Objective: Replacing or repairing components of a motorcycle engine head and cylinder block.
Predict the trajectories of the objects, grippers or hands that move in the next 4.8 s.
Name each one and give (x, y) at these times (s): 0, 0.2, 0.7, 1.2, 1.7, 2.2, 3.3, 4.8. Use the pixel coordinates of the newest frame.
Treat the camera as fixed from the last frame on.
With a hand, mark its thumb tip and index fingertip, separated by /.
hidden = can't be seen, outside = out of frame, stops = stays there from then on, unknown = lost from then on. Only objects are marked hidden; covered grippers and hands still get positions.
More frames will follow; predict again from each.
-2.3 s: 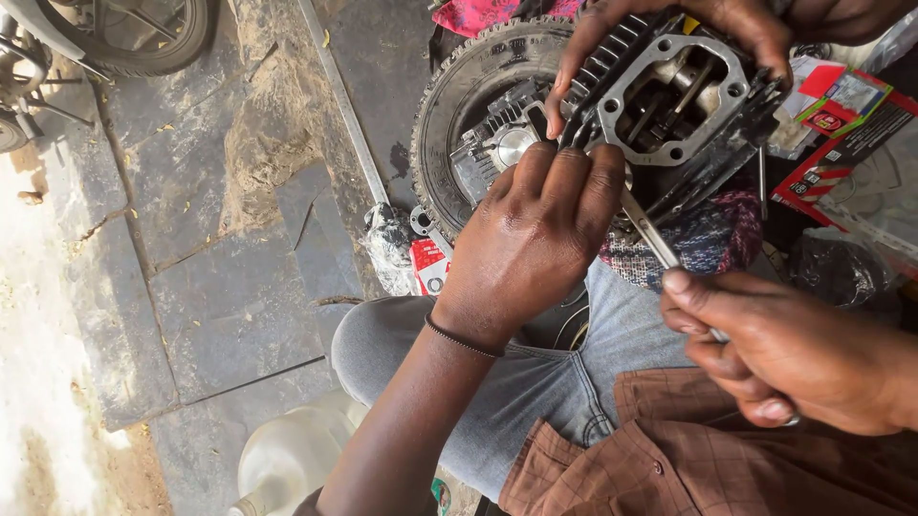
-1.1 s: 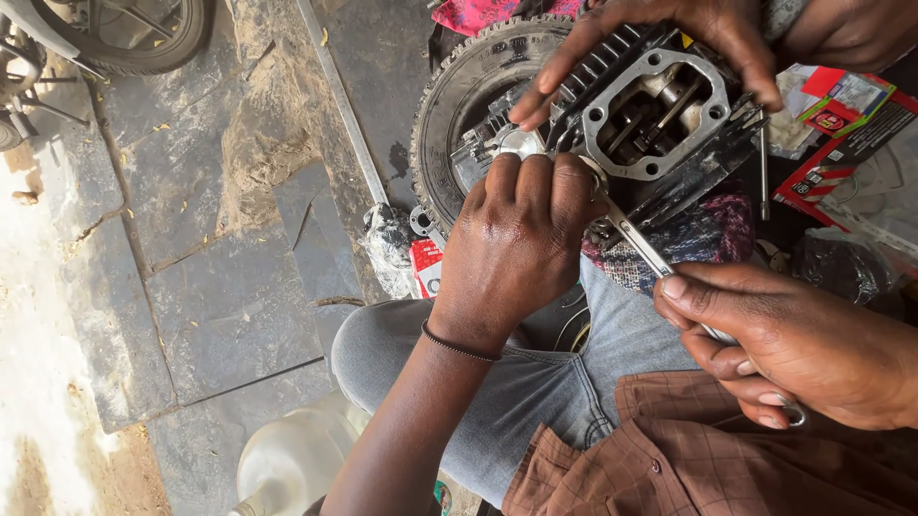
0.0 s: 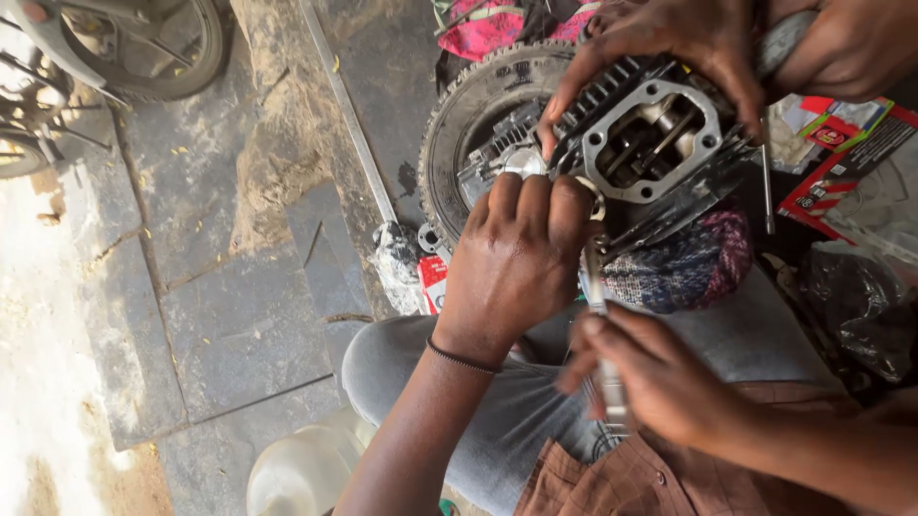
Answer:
silver combination wrench: (600, 322) (566, 319) (603, 316) (604, 313) (562, 292) (674, 287) (692, 284) (690, 217)
black finned cylinder head: (653, 151) (646, 151) (648, 149) (637, 150) (638, 147) (643, 143) (630, 156) (620, 149)
round metal tappet cap: (585, 198) (579, 196) (582, 200) (568, 196) (568, 191) (579, 191) (575, 193) hidden
left hand: (593, 224)/(566, 194) (584, 225)/(559, 191) (591, 226)/(560, 205) (581, 221)/(545, 206) (581, 218)/(543, 200) (581, 218)/(550, 193) (589, 216)/(541, 191) (572, 203)/(536, 200)
right hand: (596, 321)/(580, 354) (558, 312)/(526, 329) (596, 320)/(576, 343) (593, 305)/(568, 337) (551, 293)/(547, 332) (665, 293)/(655, 286) (651, 275)/(704, 322) (677, 238)/(685, 248)

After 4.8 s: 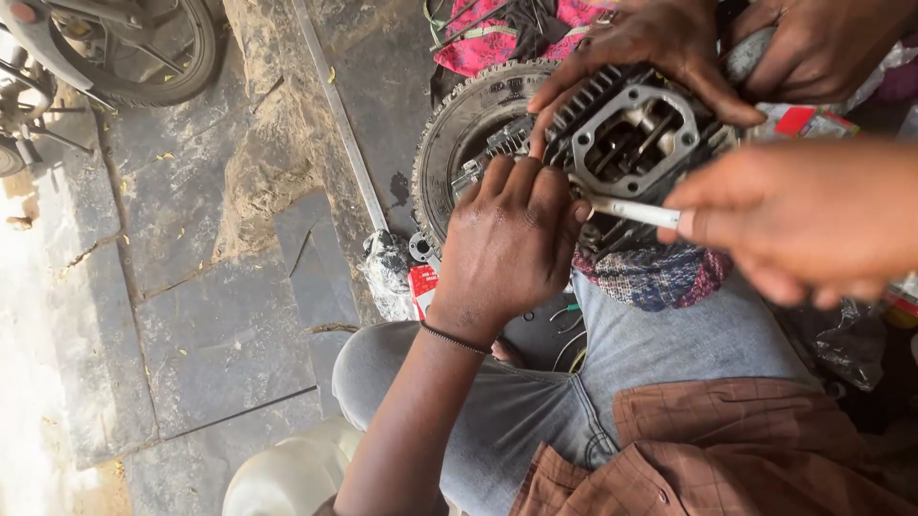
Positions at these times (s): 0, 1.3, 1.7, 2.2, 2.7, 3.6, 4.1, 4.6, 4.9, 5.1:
silver combination wrench: (696, 222) (708, 238) (706, 252) (704, 273) (670, 298) (623, 301) (678, 305) hidden hidden hidden
black finned cylinder head: (634, 152) (628, 166) (630, 162) (641, 160) (642, 161) (664, 160) (649, 151) (644, 160) (650, 157) (652, 154)
left hand: (586, 203)/(550, 200) (593, 218)/(549, 206) (597, 220)/(544, 213) (598, 214)/(544, 212) (597, 215)/(545, 210) (598, 202)/(555, 202) (603, 199)/(565, 196) (591, 219)/(572, 197) (595, 212)/(583, 199) (598, 212)/(586, 199)
right hand: (684, 242)/(690, 253) (717, 243)/(751, 284) (690, 266)/(744, 298) (677, 281)/(752, 319) (642, 296)/(693, 352) (611, 304)/(630, 349) (667, 308)/(673, 346) unknown

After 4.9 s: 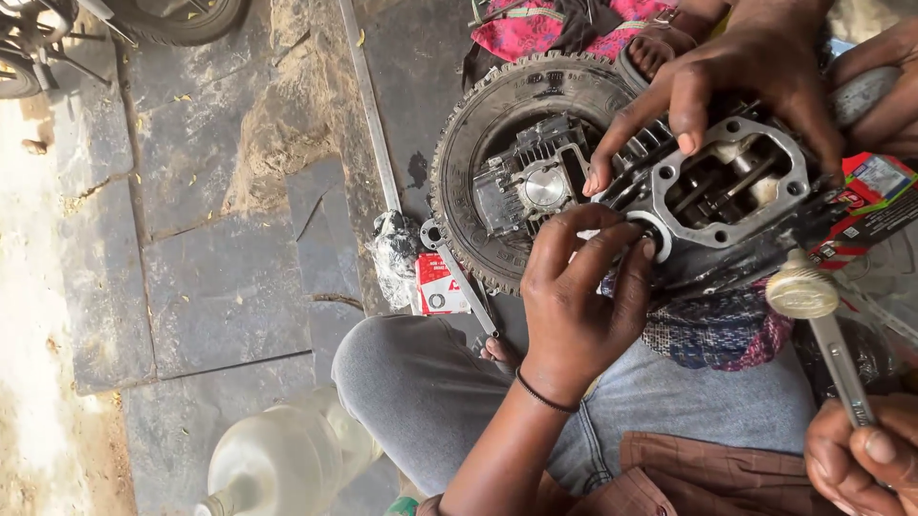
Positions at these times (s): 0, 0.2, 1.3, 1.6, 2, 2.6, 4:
silver combination wrench: hidden hidden (704, 372) (707, 361) (705, 359) (700, 358) (668, 331)
black finned cylinder head: (720, 198) (723, 194) (731, 193) (731, 193) (731, 193) (729, 187) (727, 179)
round metal tappet cap: hidden hidden (618, 271) (630, 244) (631, 242) (636, 228) (645, 197)
left hand: (643, 244)/(634, 230) (646, 244)/(637, 229) (602, 252)/(594, 221) (656, 253)/(629, 224) (660, 249)/(634, 218) (664, 244)/(624, 199) (662, 217)/(608, 178)

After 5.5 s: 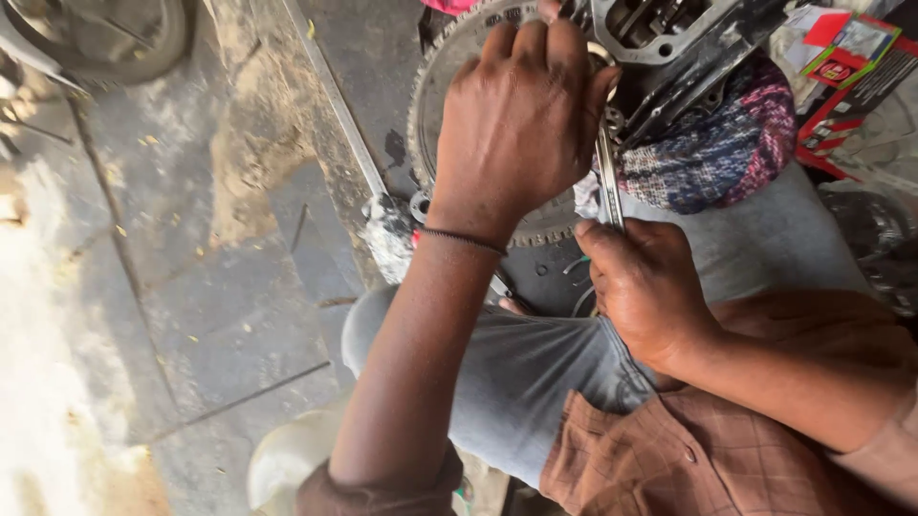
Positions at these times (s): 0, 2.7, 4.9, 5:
black finned cylinder head: (674, 36) (692, 137) outside outside
multicoloured knitted cloth: (706, 146) (706, 146) hidden (377, 322)
left hand: (617, 66)/(562, 38) (618, 177)/(563, 147) unknown
right hand: (588, 230)/(607, 273) (848, 204)/(849, 178) outside outside

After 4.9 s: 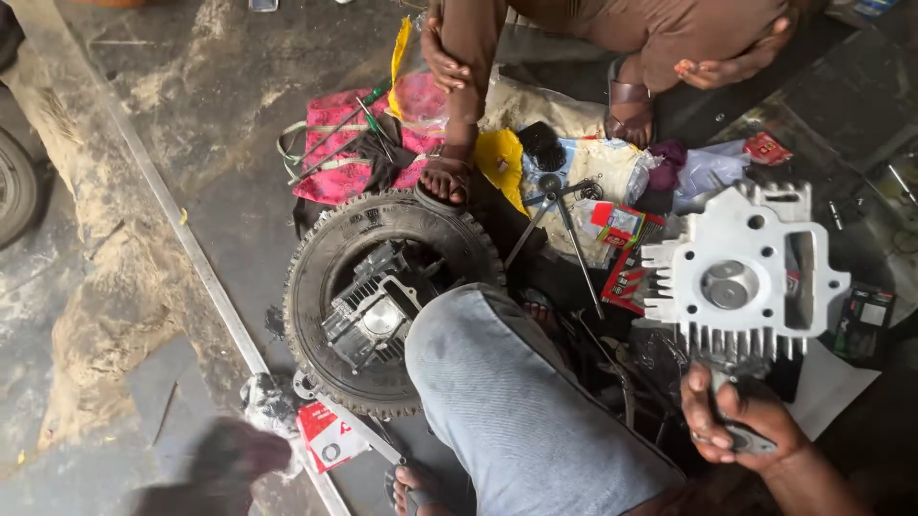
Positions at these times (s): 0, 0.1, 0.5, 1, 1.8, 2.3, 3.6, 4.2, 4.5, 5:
black finned cylinder head: (746, 275) (732, 281) (700, 266) (520, 369) (501, 350) (482, 378) (479, 430) (514, 445) (510, 444) (497, 433)
multicoloured knitted cloth: hidden (263, 477) (398, 406) stops
right hand: (741, 396)/(701, 393) (745, 394)/(710, 392) (734, 377)/(703, 375) (615, 459)/(610, 401) (588, 414)/(584, 366) (595, 452)/(603, 397) (644, 413)/(646, 390) (485, 363)/(479, 348) (481, 364)/(476, 353) (490, 326)/(478, 309)

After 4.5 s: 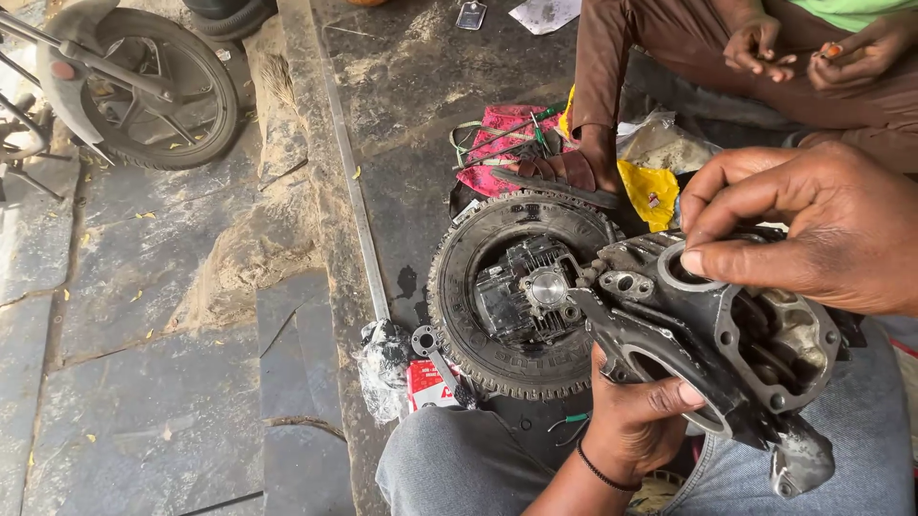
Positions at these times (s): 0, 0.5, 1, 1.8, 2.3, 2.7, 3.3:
black finned cylinder head: (720, 335) (710, 324) (715, 317) (700, 316) (700, 309) (690, 294) (692, 295)
left hand: (707, 389)/(683, 306) (698, 379)/(675, 317) (708, 367)/(686, 323) (694, 366)/(672, 306) (675, 363)/(666, 302) (648, 352)/(660, 300) (650, 352)/(662, 306)
right hand: (700, 273)/(693, 265) (705, 252)/(696, 237) (716, 230)/(710, 227) (700, 240)/(691, 233) (787, 282)/(795, 252) (764, 369)/(784, 337) (772, 370)/(791, 343)

